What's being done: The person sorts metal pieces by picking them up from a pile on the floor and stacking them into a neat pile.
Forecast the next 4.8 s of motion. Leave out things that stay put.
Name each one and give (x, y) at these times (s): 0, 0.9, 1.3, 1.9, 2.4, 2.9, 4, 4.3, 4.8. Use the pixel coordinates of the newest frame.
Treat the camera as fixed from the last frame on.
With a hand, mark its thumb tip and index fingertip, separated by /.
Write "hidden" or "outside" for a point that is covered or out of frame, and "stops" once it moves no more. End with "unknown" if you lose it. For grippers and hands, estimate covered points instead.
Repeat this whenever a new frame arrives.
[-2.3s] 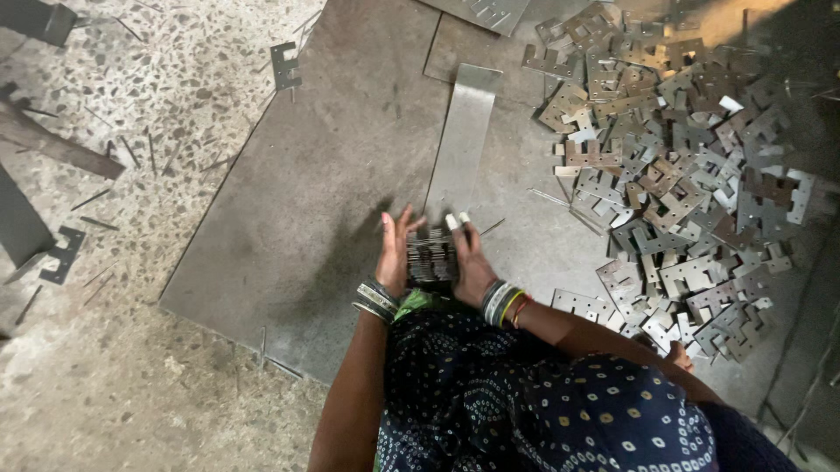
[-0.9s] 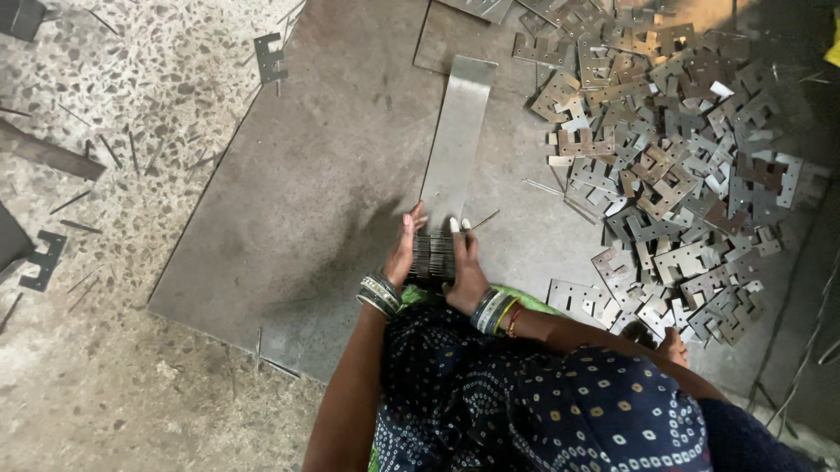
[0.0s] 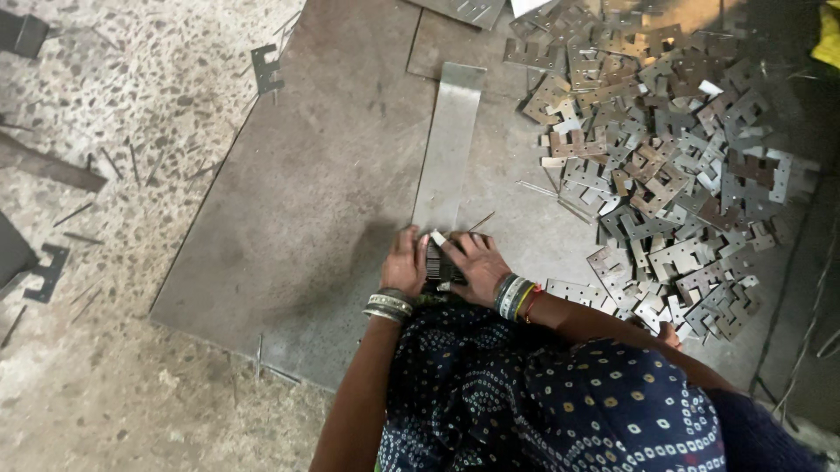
neat stack of E-shaped metal plates: (441, 260) (458, 93) stops
E-shaped metal plate: (571, 296) (571, 296) (571, 296) (571, 296) (571, 296) (571, 296) (590, 247) (563, 241) (524, 230)
E-shaped metal plate: hidden hidden hidden hidden hidden (750, 329) (734, 284) (712, 290) (712, 295)
left hand: (426, 238)/(416, 227) (423, 233)/(402, 205) (455, 241)/(444, 223) (522, 324)/(529, 316) (517, 328)/(526, 323) (570, 283)/(577, 264) (569, 252)/(568, 246) (547, 248)/(553, 230) (526, 230)/(522, 222)
right hand: (450, 289)/(442, 238) (476, 139)/(494, 98) (625, 292)/(615, 278) (623, 277)/(611, 257) (708, 276)/(711, 260) (783, 325)/(793, 323) (753, 295)/(751, 289) (728, 298)/(729, 292) (731, 303)/(732, 294)

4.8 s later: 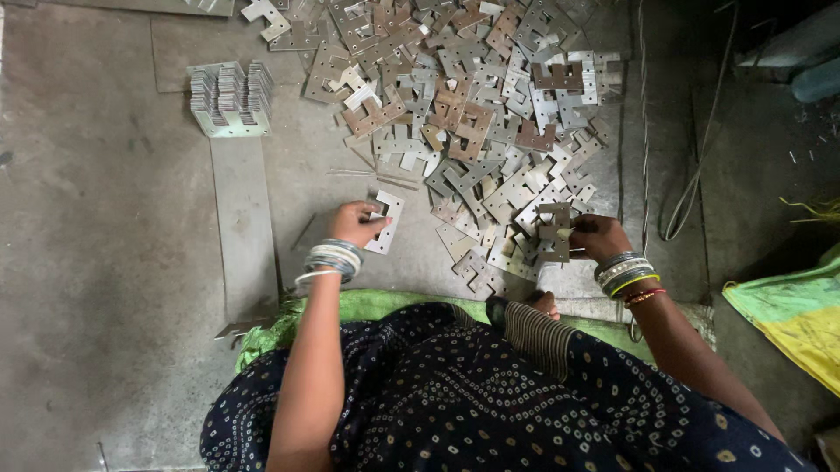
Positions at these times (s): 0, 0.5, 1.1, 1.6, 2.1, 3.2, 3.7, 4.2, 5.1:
loose bunch of E-shaped metal plates: hidden (460, 226) (460, 242) (460, 250) (462, 257) (447, 254) (454, 257) (450, 256) (442, 260)
E-shaped metal plate: hidden hidden (575, 245) (576, 239) (587, 224) hidden hidden hidden hidden
rusty E-shaped metal plate: hidden hidden hidden hidden hidden (538, 231) (494, 241) (451, 251) hidden
left hand: (384, 222)/(378, 214) (444, 214)/(442, 206) (472, 247)/(465, 225) (467, 257)/(457, 241) (471, 251)/(462, 216) (426, 215)/(460, 217) (423, 216)/(465, 217) (410, 219)/(444, 228) (394, 226)/(414, 228)
right hand: (570, 235)/(569, 226) (538, 224)/(533, 204) (574, 235)/(605, 226) (575, 224)/(610, 217) (594, 227)/(608, 218) (580, 219)/(556, 214) (557, 217)/(549, 204) (542, 221)/(541, 200) (516, 246)/(483, 241)

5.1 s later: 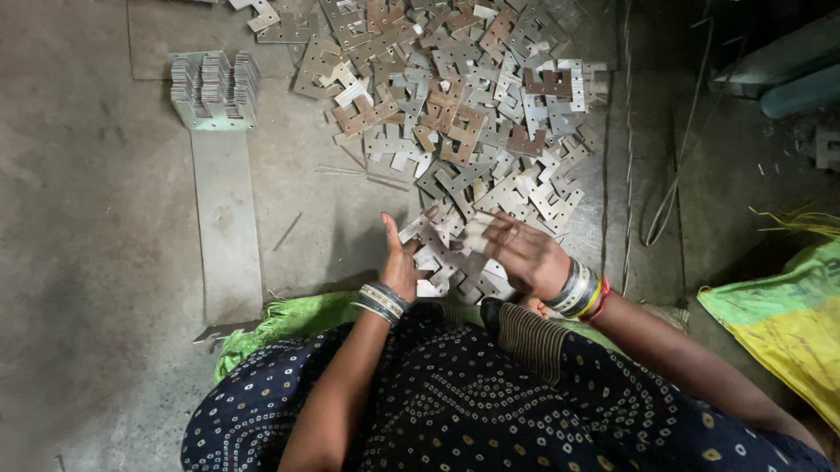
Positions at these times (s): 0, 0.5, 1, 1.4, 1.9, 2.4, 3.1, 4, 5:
loose bunch of E-shaped metal plates: (428, 254) (419, 267) (409, 266) (405, 268) (403, 259) (404, 262) (408, 260) (394, 259) (385, 265)
E-shaped metal plate: hidden (493, 198) (447, 242) hidden hidden hidden hidden hidden hidden
E-shaped metal plate: hidden hidden hidden (481, 204) (457, 218) hidden hidden hidden hidden
left hand: (382, 219)/(399, 222) (371, 221)/(426, 221) (384, 227)/(417, 231) (387, 231)/(405, 226) (397, 231)/(403, 226) (398, 229)/(403, 226) (392, 225)/(404, 228) (380, 229)/(404, 232) (375, 237)/(391, 239)
right hand: (505, 241)/(474, 235) (523, 199)/(499, 186) (497, 236)/(489, 215) (511, 218)/(497, 198) (489, 225)/(479, 208) (498, 275)/(507, 269) (473, 278)/(479, 251) (463, 256)/(464, 242) (444, 270)/(446, 240)

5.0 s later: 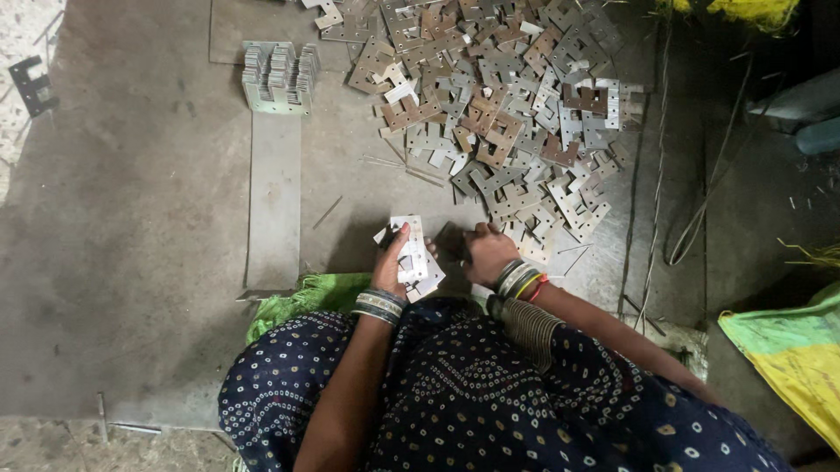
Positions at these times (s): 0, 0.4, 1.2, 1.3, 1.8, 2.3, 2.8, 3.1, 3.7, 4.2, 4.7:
loose bunch of E-shaped metal plates: (412, 257) (416, 253) (421, 254) (422, 253) (426, 257) (426, 256) (440, 256) (438, 255) (432, 253) (424, 256) (423, 253)
E-shaped metal plate: (453, 241) (472, 234) hidden hidden hidden hidden hidden hidden hidden hidden hidden
left hand: (405, 229)/(420, 233) (414, 228)/(423, 230) (402, 220)/(430, 229) (401, 217)/(429, 227) (420, 228)/(441, 238) (419, 228)/(439, 240) (428, 231)/(442, 234) (433, 235)/(442, 236) (415, 228)/(435, 227) (418, 233)/(436, 237) (419, 226)/(439, 235)
right hand: (468, 269)/(472, 241) (492, 244)/(489, 235) (496, 241)/(494, 231) (489, 232)/(487, 229) (534, 218)/(513, 203) (516, 217)/(510, 207) (518, 249)/(531, 218) (513, 238)/(517, 226) (511, 246)/(506, 224) (508, 234)/(507, 212) (504, 249)/(510, 226)

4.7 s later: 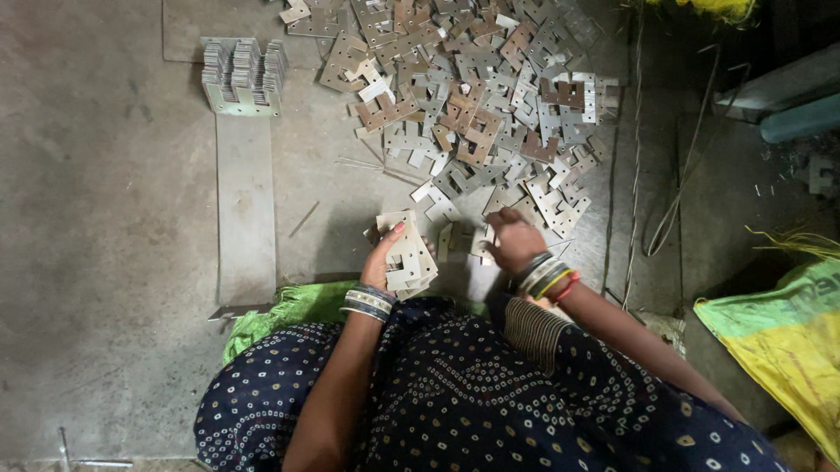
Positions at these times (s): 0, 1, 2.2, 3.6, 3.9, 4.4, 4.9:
E-shaped metal plate: hidden hidden hidden hidden (494, 227) (456, 230) hidden
left hand: (399, 226)/(420, 233) (387, 224)/(419, 230) (376, 228)/(405, 228) (374, 223)/(399, 221) (385, 227)/(409, 226) (394, 228)/(414, 228) (385, 225)/(405, 222)
right hand: (486, 246)/(491, 222) (471, 270)/(474, 232) (458, 214)/(461, 193) (511, 229)/(513, 207) (507, 240)/(510, 209) (475, 236)/(473, 229) (532, 235)/(518, 213)

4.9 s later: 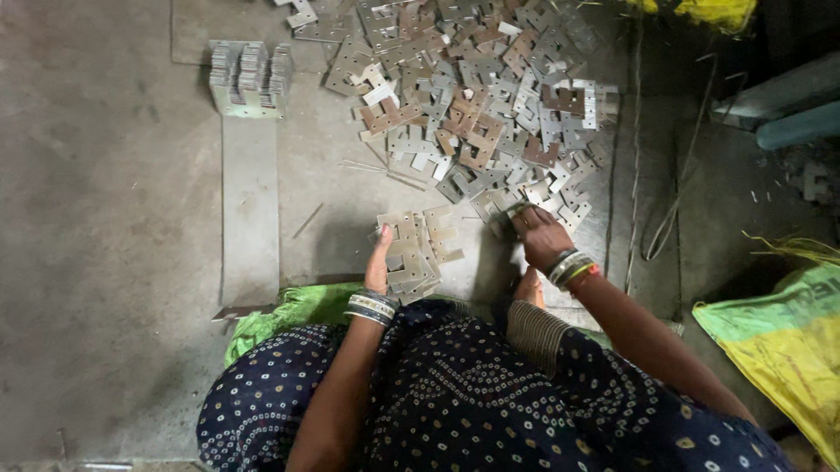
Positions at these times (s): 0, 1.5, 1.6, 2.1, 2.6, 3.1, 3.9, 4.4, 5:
E-shaped metal plate: hidden hidden hidden hidden (523, 223) (448, 249) (448, 249) (448, 249) (444, 239)
right hand: (530, 240)/(516, 218) (457, 243)/(462, 226) (471, 242)/(470, 234) (509, 195)/(505, 170) (525, 222)/(536, 206) (494, 215)/(490, 198) (471, 248)/(460, 238) (480, 257)/(461, 246) (464, 259)/(438, 242)

